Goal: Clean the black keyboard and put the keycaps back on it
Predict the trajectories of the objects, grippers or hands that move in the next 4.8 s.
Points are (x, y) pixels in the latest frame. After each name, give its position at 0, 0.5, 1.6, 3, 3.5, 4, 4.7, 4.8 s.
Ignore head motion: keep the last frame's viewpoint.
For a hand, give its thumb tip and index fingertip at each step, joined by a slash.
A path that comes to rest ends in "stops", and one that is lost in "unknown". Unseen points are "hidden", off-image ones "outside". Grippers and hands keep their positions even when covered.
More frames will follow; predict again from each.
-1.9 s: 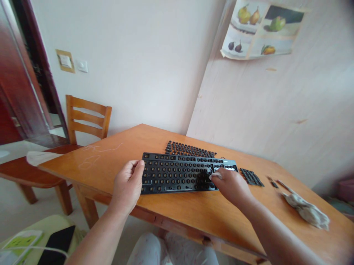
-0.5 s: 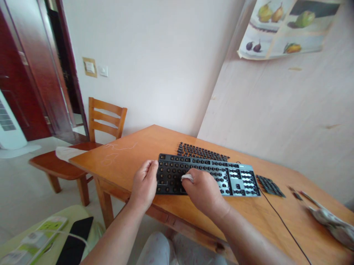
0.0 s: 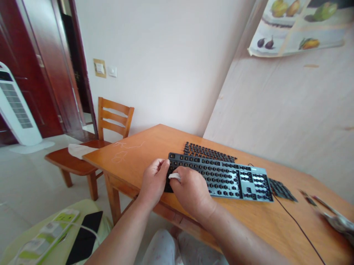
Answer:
small white wipe: (174, 177) (178, 179) (234, 182) (242, 188) (236, 188) (216, 188) (179, 186) (178, 187)
right hand: (177, 177)/(177, 183) (181, 180)/(182, 184) (235, 184)/(236, 189) (243, 190)/(246, 195) (237, 191)/(238, 196) (217, 190)/(217, 196) (182, 189)/(180, 192) (181, 189)/(179, 191)

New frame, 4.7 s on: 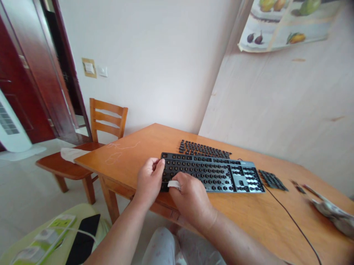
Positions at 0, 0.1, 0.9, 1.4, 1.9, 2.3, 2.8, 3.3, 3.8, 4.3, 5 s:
black keyboard: (210, 174) (211, 173) (212, 176) (205, 175) (206, 177) (209, 181) (208, 180) (210, 180) (210, 179) (212, 180) (213, 181)
small white wipe: (174, 184) (173, 184) (218, 187) (237, 168) (231, 176) (237, 182) (229, 181) (236, 195) (225, 178) (229, 189) (234, 192)
right hand: (177, 186)/(175, 189) (176, 186)/(174, 188) (221, 188)/(219, 189) (240, 174)/(235, 167) (237, 182)/(227, 175) (243, 188)/(233, 183) (238, 185)/(229, 180) (242, 200)/(235, 198) (232, 182)/(222, 177) (236, 195)/(225, 191) (241, 198)/(231, 193)

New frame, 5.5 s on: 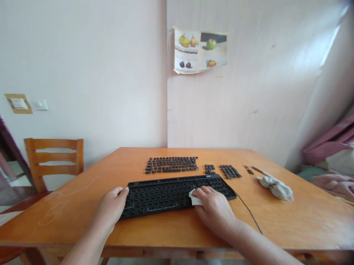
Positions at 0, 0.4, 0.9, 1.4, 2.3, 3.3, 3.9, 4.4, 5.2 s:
black keyboard: (178, 194) (179, 191) (182, 187) (182, 188) (185, 186) (185, 187) (185, 185) (189, 184) (189, 184)
small white wipe: (195, 197) (193, 194) (193, 190) (194, 187) (179, 176) (220, 170) (210, 173) (214, 171) (213, 170)
left hand: (130, 187)/(130, 197) (134, 184)/(133, 193) (138, 181)/(135, 186) (139, 175)/(137, 180) (179, 177)/(180, 173) (217, 172)/(224, 171) (209, 171)/(213, 170) (218, 171)/(218, 167) (219, 171)/(219, 172)
right hand: (201, 205)/(194, 199) (199, 202)/(193, 196) (198, 196)/(192, 190) (195, 192)/(191, 189) (222, 167)/(224, 176) (226, 179)/(225, 185) (225, 179)/(226, 185) (221, 172)/(225, 179) (222, 171)/(222, 177)

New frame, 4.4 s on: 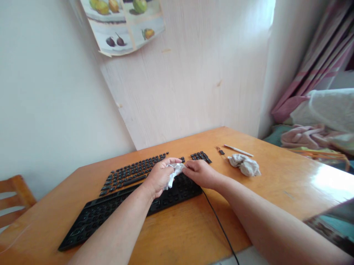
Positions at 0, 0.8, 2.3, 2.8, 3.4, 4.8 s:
small white wipe: (175, 172) (175, 170) (187, 172) stops
left hand: (178, 171)/(181, 164) (180, 170)/(182, 169) (184, 174)/(189, 174) (185, 172)/(189, 175) (187, 175)/(191, 178) (183, 174)/(186, 175)
right hand: (183, 170)/(190, 176) (185, 167)/(187, 175) (194, 176)/(196, 178) (193, 175)/(196, 178) (196, 176)/(198, 181) (196, 176)/(198, 180)

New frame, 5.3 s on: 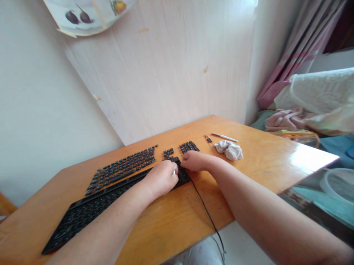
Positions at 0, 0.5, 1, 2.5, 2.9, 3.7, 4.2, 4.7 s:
small white wipe: (174, 172) (160, 161) (167, 163) (162, 164) (162, 166) (163, 169) (160, 168) (160, 169)
left hand: (173, 178)/(178, 180) (160, 162)/(162, 162) (167, 167)/(170, 168) (161, 165)/(163, 166) (159, 167)/(163, 167) (161, 172)/(164, 172) (160, 168)/(162, 170) (162, 167)/(164, 170)

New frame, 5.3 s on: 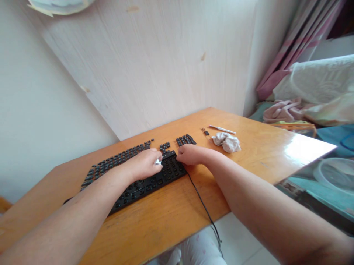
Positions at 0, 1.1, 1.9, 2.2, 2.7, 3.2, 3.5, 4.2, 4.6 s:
small white wipe: (158, 162) (164, 175) (174, 167) (167, 171) (162, 164) (167, 167) (154, 174) (151, 170) (152, 165)
left hand: (160, 166)/(161, 164) (162, 177)/(165, 182) (175, 171)/(179, 173) (165, 176)/(170, 177) (161, 168)/(166, 168) (165, 171)/(170, 172) (154, 178)/(159, 179) (152, 171)/(155, 173) (152, 165)/(155, 166)

